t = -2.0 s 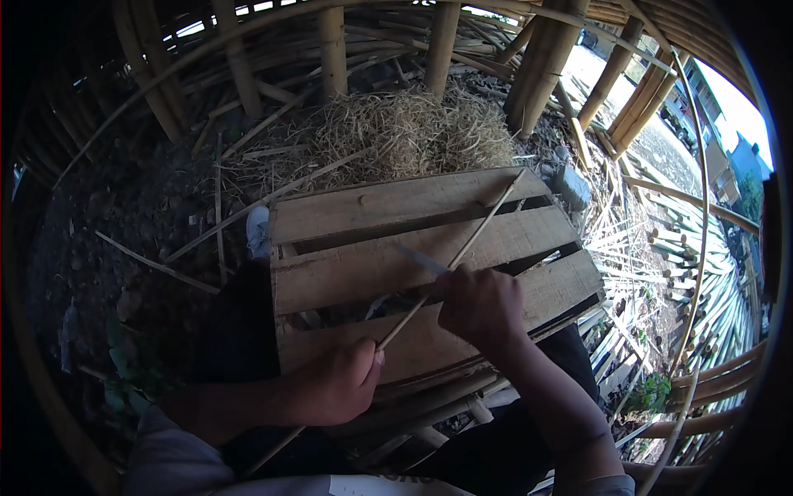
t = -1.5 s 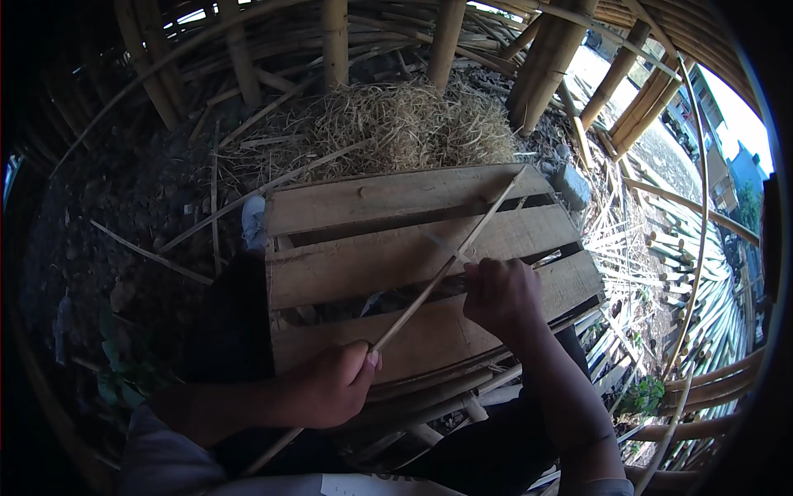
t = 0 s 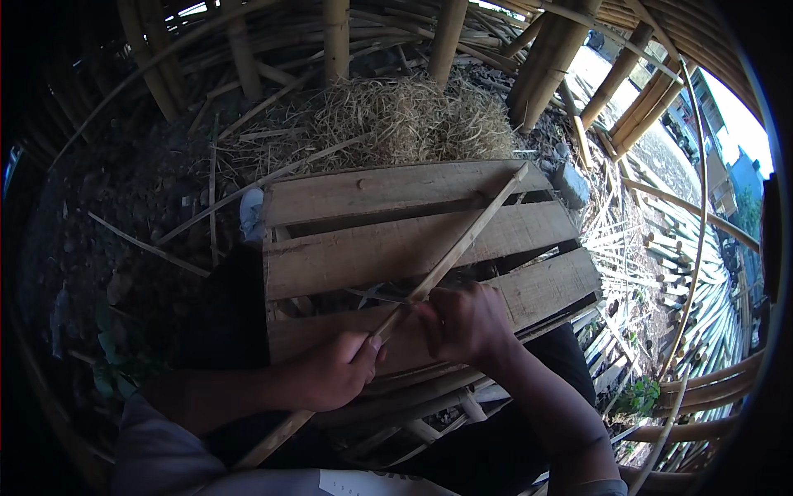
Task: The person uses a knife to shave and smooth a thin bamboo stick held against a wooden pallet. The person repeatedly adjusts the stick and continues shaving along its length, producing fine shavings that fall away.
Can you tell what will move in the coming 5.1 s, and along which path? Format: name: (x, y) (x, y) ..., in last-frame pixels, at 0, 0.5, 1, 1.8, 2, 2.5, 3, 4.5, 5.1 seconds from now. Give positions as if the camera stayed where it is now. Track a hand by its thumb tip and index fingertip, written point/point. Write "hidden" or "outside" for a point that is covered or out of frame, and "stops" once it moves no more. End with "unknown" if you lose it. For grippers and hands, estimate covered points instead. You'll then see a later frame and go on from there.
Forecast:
thin flat bamboo stick: (396, 316) (395, 313) (422, 319) (420, 332) (418, 336) (418, 331) (422, 326) (410, 320) (409, 319)
small knife: (406, 300) (417, 286) (445, 295) (422, 327) (467, 275) (442, 303) (420, 324) (432, 290) (426, 308)
left hand: (378, 339)/(379, 366) (385, 325)/(381, 350) (412, 319)/(405, 354) (401, 341)/(403, 366) (394, 351)/(402, 369) (392, 353)/(398, 372) (390, 354)/(398, 367) (383, 339)/(383, 366) (384, 341)/(397, 368)
right hand: (420, 306)/(442, 322) (433, 287)/(448, 298) (460, 301)/(475, 316) (447, 318)/(458, 343) (485, 276)/(486, 305) (471, 298)/(471, 311) (451, 325)/(453, 330) (441, 289)/(457, 307) (445, 317)/(460, 327)

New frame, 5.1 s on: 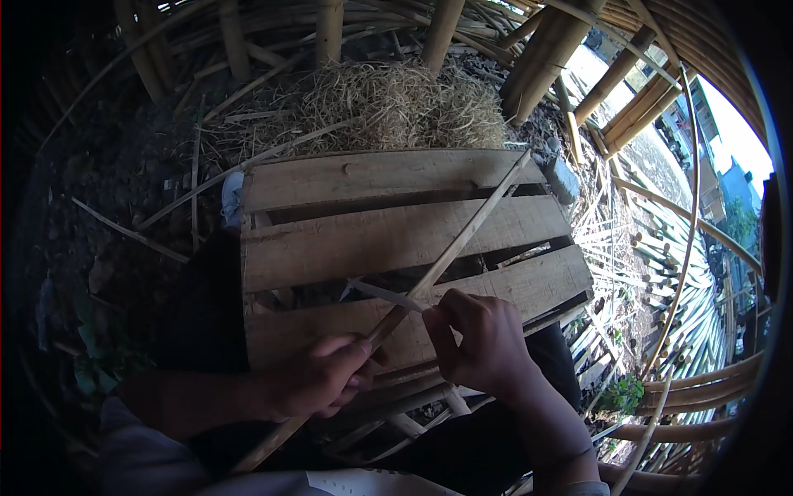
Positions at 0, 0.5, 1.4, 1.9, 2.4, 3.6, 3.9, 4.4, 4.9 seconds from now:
thin flat bamboo stick: (395, 316) (392, 321) (391, 325) (389, 325) (390, 322) (382, 328) (393, 330) stops
small knife: (414, 305) (381, 328) (391, 310) (416, 287) (425, 276) (436, 251) (449, 272) (426, 293) (412, 317)
left hand: (369, 339)/(382, 367) (366, 349)/(363, 374) (370, 351)/(367, 378) (373, 344)/(369, 371) (371, 343)/(371, 372) (358, 359)/(356, 384) (365, 371)/(345, 385) (364, 372)/(355, 391) (371, 361)/(375, 385)
right hand: (434, 315)/(450, 326) (398, 342)/(416, 344) (400, 320)/(418, 319) (412, 319)/(426, 321) (429, 292)/(437, 292) (446, 267)/(452, 269) (458, 283)/(468, 290) (433, 308)/(446, 315) (430, 329)/(444, 339)

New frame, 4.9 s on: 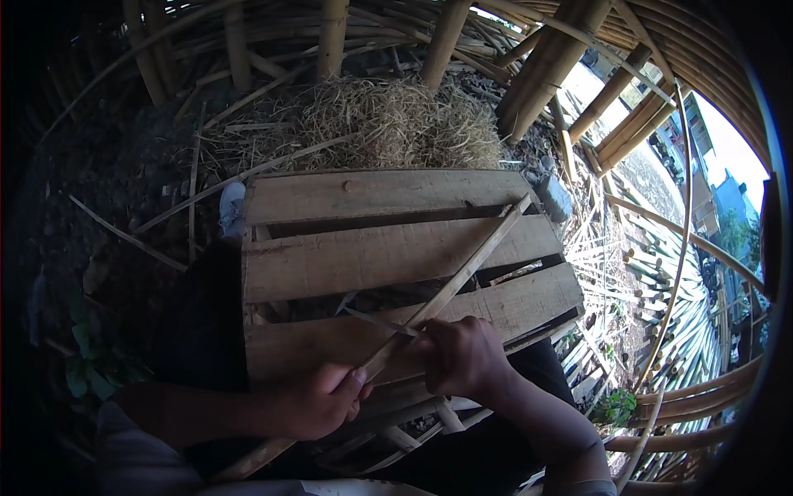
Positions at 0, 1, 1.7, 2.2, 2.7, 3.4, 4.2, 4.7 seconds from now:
small knife: (408, 331) (429, 297) (404, 315) (405, 315) (424, 288) (426, 301) (466, 241) (400, 328)
left hand: (368, 372)/(371, 396) (377, 348)/(374, 381) (375, 353)/(374, 382) (373, 357)/(372, 386) (373, 359)/(372, 384) (371, 361)/(371, 391) (363, 368)/(359, 399) (367, 367)/(364, 398)
right hand: (425, 343)/(439, 352) (445, 313)/(448, 308) (412, 333)/(425, 328) (425, 322)/(436, 319) (434, 298)/(446, 303) (440, 301)/(452, 304) (473, 254)/(481, 262) (418, 335)/(423, 332)

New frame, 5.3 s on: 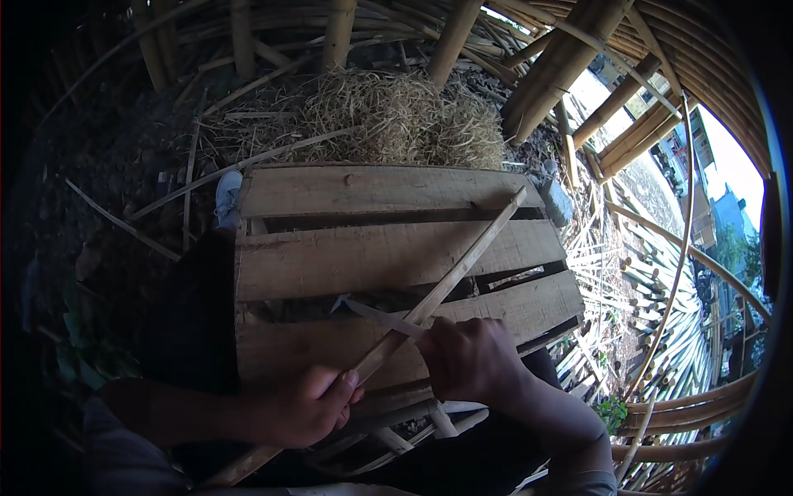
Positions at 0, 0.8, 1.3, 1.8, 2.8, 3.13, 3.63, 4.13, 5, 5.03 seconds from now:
small knife: (411, 331) (470, 254) (426, 306) (479, 241) (519, 215) (508, 226) (473, 247) (505, 214) (426, 316) (448, 294)
right hand: (431, 332)/(443, 335) (480, 262)/(490, 263) (438, 320)/(444, 317) (486, 256)/(492, 260) (522, 231)/(526, 236) (511, 241)/(517, 247) (490, 256)/(499, 259) (502, 239)/(505, 236) (440, 330)/(451, 331) (452, 315)/(462, 315)

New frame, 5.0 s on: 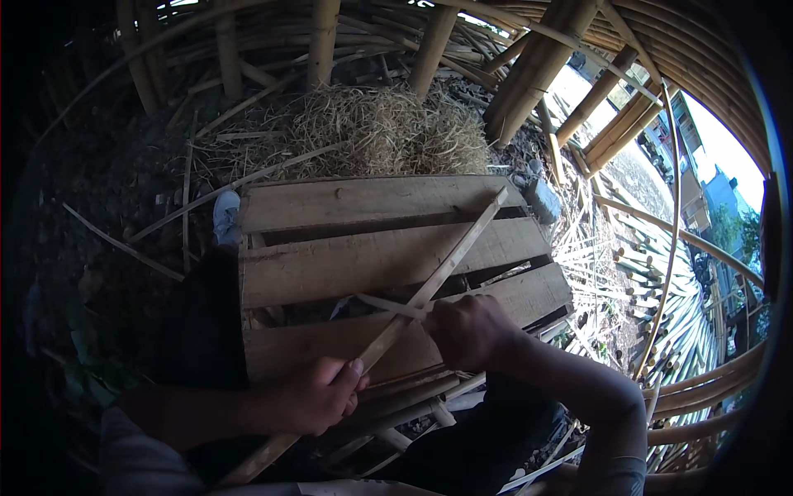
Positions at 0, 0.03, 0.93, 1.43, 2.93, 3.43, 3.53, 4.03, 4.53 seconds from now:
small knife: (416, 314) (436, 292) (433, 282) (440, 288) (450, 271) (438, 259) (411, 304) (469, 238) (511, 216)
right hand: (430, 326)/(442, 326) (440, 311)/(451, 311) (443, 290)/(458, 296) (448, 294)/(460, 300) (450, 289)/(461, 293) (448, 280)/(462, 282) (433, 298)/(447, 301) (474, 263)/(479, 262) (500, 235)/(504, 238)

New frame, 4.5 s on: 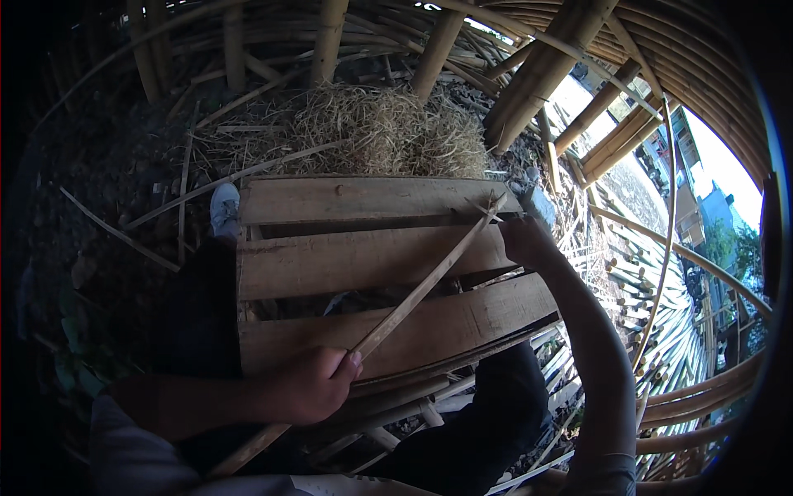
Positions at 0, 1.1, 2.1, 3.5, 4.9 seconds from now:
thin flat bamboo stick: (380, 332) (374, 333) (373, 333) (372, 334) (364, 288)
small knife: (497, 219) (428, 280) (405, 300) (417, 287) (466, 242)
left hand: (351, 357)/(344, 390) (347, 362)/(333, 396) (352, 353)/(350, 387) (350, 357)/(347, 391) (333, 326)/(336, 362)
right hand: (485, 238)/(490, 241) (449, 284)/(459, 284) (428, 300)/(433, 299) (437, 288)/(446, 289) (475, 256)/(477, 262)

